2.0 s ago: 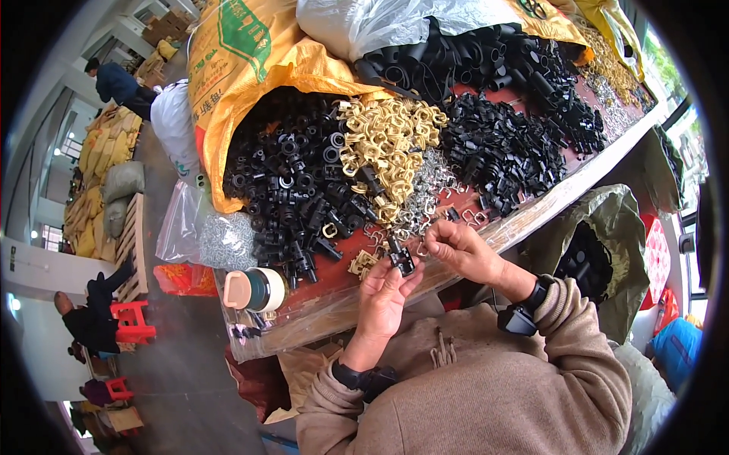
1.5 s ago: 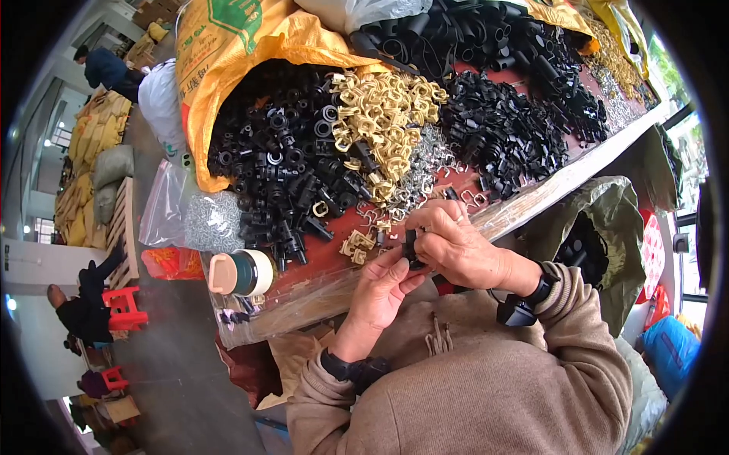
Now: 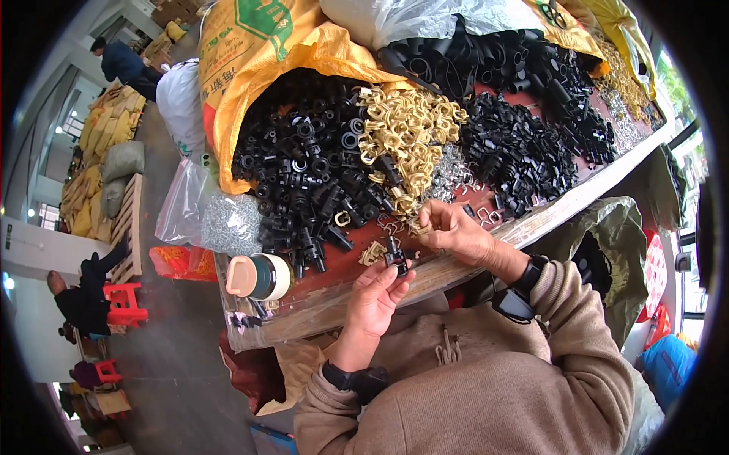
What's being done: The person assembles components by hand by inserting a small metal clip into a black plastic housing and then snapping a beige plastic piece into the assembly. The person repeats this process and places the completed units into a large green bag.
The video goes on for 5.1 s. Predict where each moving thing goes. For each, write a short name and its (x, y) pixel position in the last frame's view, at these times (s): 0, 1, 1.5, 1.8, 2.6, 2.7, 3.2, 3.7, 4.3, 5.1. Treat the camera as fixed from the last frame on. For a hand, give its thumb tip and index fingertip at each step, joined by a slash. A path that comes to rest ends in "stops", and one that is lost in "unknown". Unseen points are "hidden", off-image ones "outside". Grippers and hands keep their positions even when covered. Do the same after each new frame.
black plastic housing: (395, 257) (419, 267) (426, 272) (424, 271) (408, 246) (412, 246) (415, 245) (432, 254) (435, 262) (400, 182)
beige plastic piece: (417, 229) (417, 267) (425, 271) (423, 269) (410, 258) (413, 257) (417, 253) hidden hidden hidden
left hand: (389, 270)/(393, 258) (400, 273)/(418, 265) (408, 271)/(422, 267) (409, 271)/(421, 266) (408, 263)/(408, 248) (410, 262)/(412, 248) (415, 258)/(414, 241) (425, 267)/(430, 255) (428, 276)/(434, 264) (397, 199)/(402, 191)
right hand: (422, 227)/(423, 228) (432, 265)/(427, 269) (429, 270)/(430, 270) (427, 265)/(429, 258) (469, 211)/(467, 200) (471, 210)/(469, 206) (435, 262)/(426, 236) (438, 279)/(437, 255) (440, 289)/(444, 269) (439, 73)/(435, 54)

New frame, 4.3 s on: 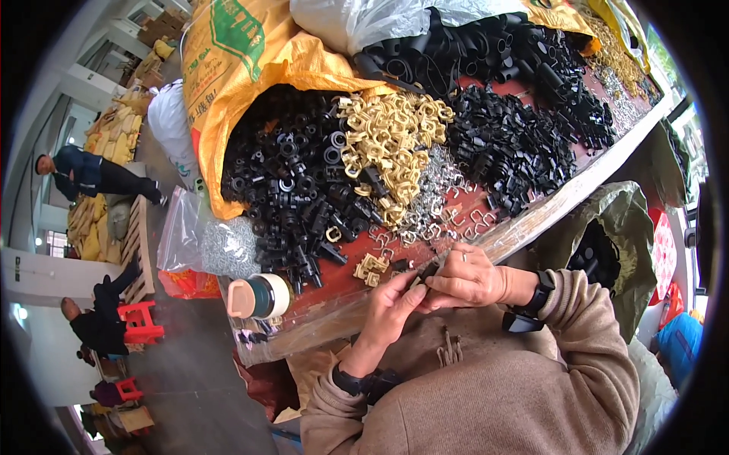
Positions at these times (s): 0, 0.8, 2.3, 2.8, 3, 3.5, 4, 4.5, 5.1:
black plastic housing: (426, 272) (386, 193) hidden hidden hidden hidden hidden hidden hidden
black plastic tube sleeve: hidden (428, 56) (460, 294) hidden hidden hidden hidden hidden hidden
black plastic housing: hidden hidden hidden hidden hidden hidden (379, 243) (413, 253) (426, 266)
left hand: (420, 286)/(427, 272) (383, 211)/(389, 201) (443, 281)/(440, 260) (347, 238)/(340, 214) (343, 231)/(339, 214) (346, 229)/(341, 212) (360, 249)/(365, 234) (393, 260)/(400, 246) (416, 276)/(424, 261)
right hand: (433, 299)/(434, 280) (418, 72)/(412, 52) (468, 322)/(431, 280) (632, 242)/(641, 233) (628, 224)/(637, 211) (421, 248)/(421, 245) (417, 247)/(418, 240) (430, 261)/(430, 256) (438, 277)/(434, 270)

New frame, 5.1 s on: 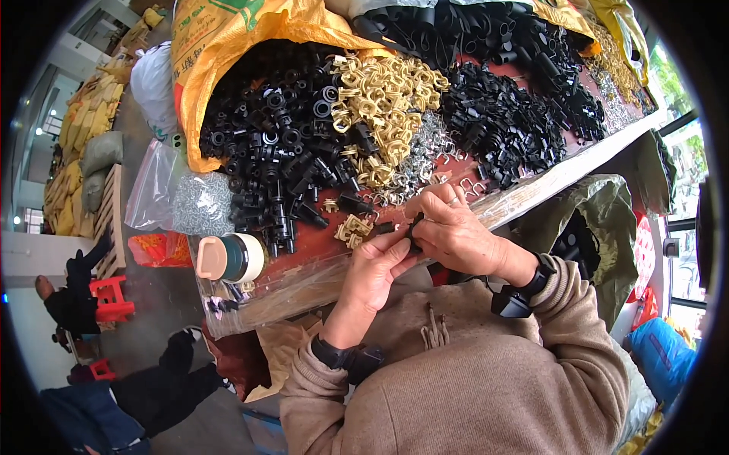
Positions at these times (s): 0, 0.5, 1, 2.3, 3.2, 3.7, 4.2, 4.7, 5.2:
black plastic housing: (415, 231) (411, 229) (406, 225) (410, 225) (414, 226) (415, 231) (414, 232) (404, 226) (380, 218)
left hand: (403, 242)/(411, 227) (400, 239)/(407, 226) (393, 238)/(402, 224) (401, 239)/(407, 222) (403, 239)/(409, 223) (403, 242)/(409, 226) (402, 241)/(409, 227) (389, 238)/(401, 225) (367, 230)/(377, 219)
right hand: (427, 243)/(423, 235) (424, 238)/(424, 235) (428, 241)/(423, 227) (422, 255)/(418, 228) (430, 255)/(426, 234) (425, 262)/(418, 234) (427, 261)/(421, 235) (449, 179)/(447, 162) (455, 163)/(460, 159)

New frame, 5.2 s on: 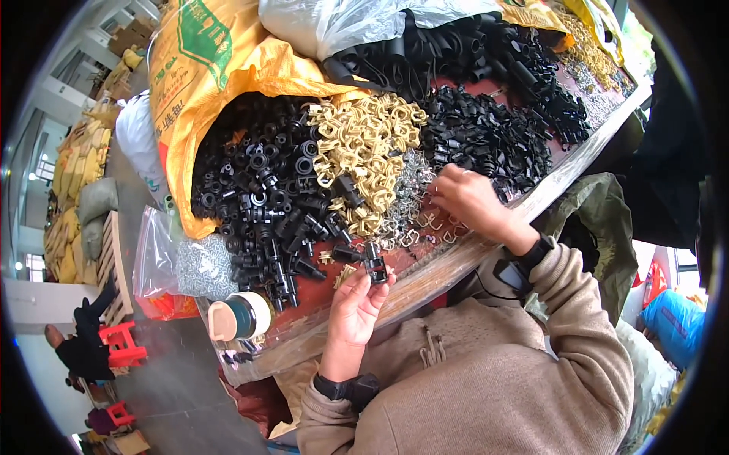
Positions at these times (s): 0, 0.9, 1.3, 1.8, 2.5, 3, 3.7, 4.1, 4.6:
black plastic housing: (375, 265) (397, 259) (400, 265) (413, 269) (415, 269) (410, 265) (367, 253) (339, 278) (340, 285)
left hand: (364, 279)/(373, 266) (383, 274)/(393, 258) (392, 279)/(402, 259) (401, 283)/(409, 265) (405, 283)/(414, 267) (403, 284)/(411, 271) (359, 266)/(364, 251) (334, 291)/(342, 267) (334, 299)/(342, 283)
right hand: (442, 198)/(447, 192) (417, 257)/(406, 258) (422, 263)/(419, 267) (424, 275)/(431, 272) (428, 275)/(431, 273) (422, 281)/(426, 277) (458, 193)/(464, 187) (488, 184)/(496, 187) (466, 189)/(469, 186)

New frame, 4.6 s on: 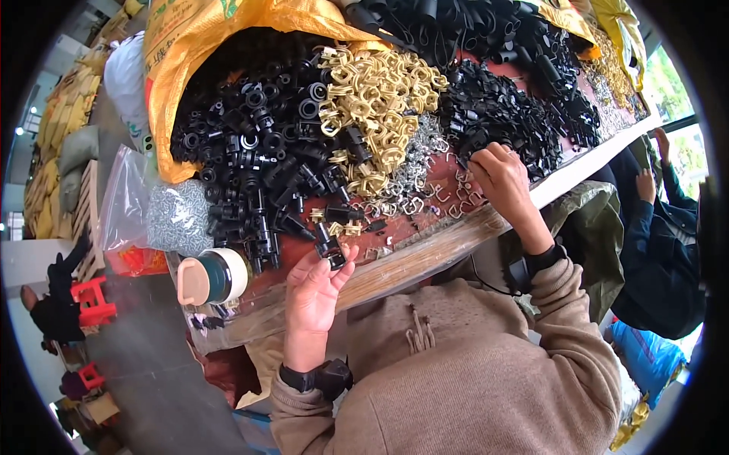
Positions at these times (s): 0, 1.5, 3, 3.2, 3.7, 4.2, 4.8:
black plastic housing: (330, 248) (335, 224) (389, 229) (391, 224) (385, 223) (372, 218) (371, 219)
beige plastic piece: hidden (372, 226) (403, 244) (403, 242) (394, 240) (385, 237) (392, 234)
left hand: (322, 264)/(332, 246) (326, 236)/(341, 215) (377, 241)/(389, 225) (380, 236)/(389, 220) (376, 234)/(383, 220) (365, 227)/(373, 219) (361, 229)/(375, 217)
right hand: (476, 164)/(480, 162) (381, 224)/(387, 224) (441, 162)/(448, 164) (440, 160)/(447, 162) (468, 168)/(476, 169) (621, 137)/(624, 139) (514, 157)/(518, 156)

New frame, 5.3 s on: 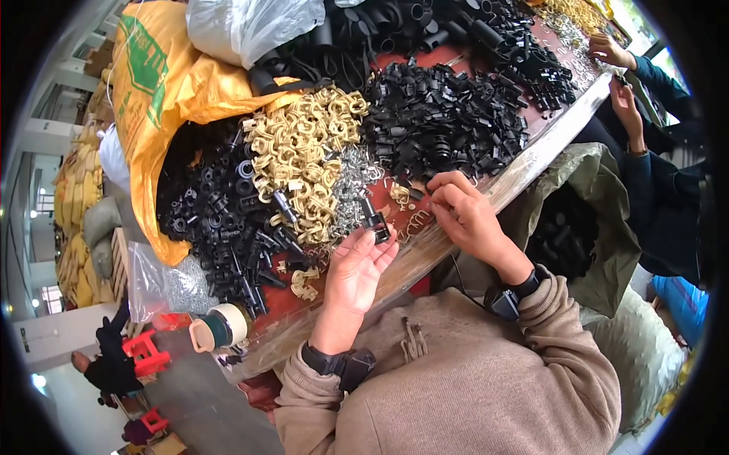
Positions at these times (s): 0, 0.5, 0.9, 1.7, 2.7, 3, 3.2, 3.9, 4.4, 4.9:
black plastic housing: (376, 224) (347, 251) (347, 252) (344, 249) (399, 231) (396, 231) (394, 229) (369, 230) (358, 237) (360, 236)
beige plastic piece: (400, 195) (393, 188) (376, 248) (370, 247) (428, 227) (426, 222) (426, 226) hidden hidden hidden
left hand: (366, 236)/(375, 223) (338, 267)/(346, 253) (337, 267)/(345, 244) (334, 261)/(342, 243) (393, 246)/(396, 219) (388, 243)/(393, 219) (381, 239)/(391, 221) (358, 229)/(374, 234) (355, 239)/(367, 233) (358, 232)/(372, 224)
right hand: (438, 206)/(438, 201) (413, 199)/(410, 191) (373, 237)/(381, 241) (557, 161)/(560, 154) (430, 232)/(430, 226) (428, 236)/(431, 227) (427, 234)/(430, 225) (639, 104)/(641, 104) (616, 91)/(626, 89) (616, 90)/(624, 89)

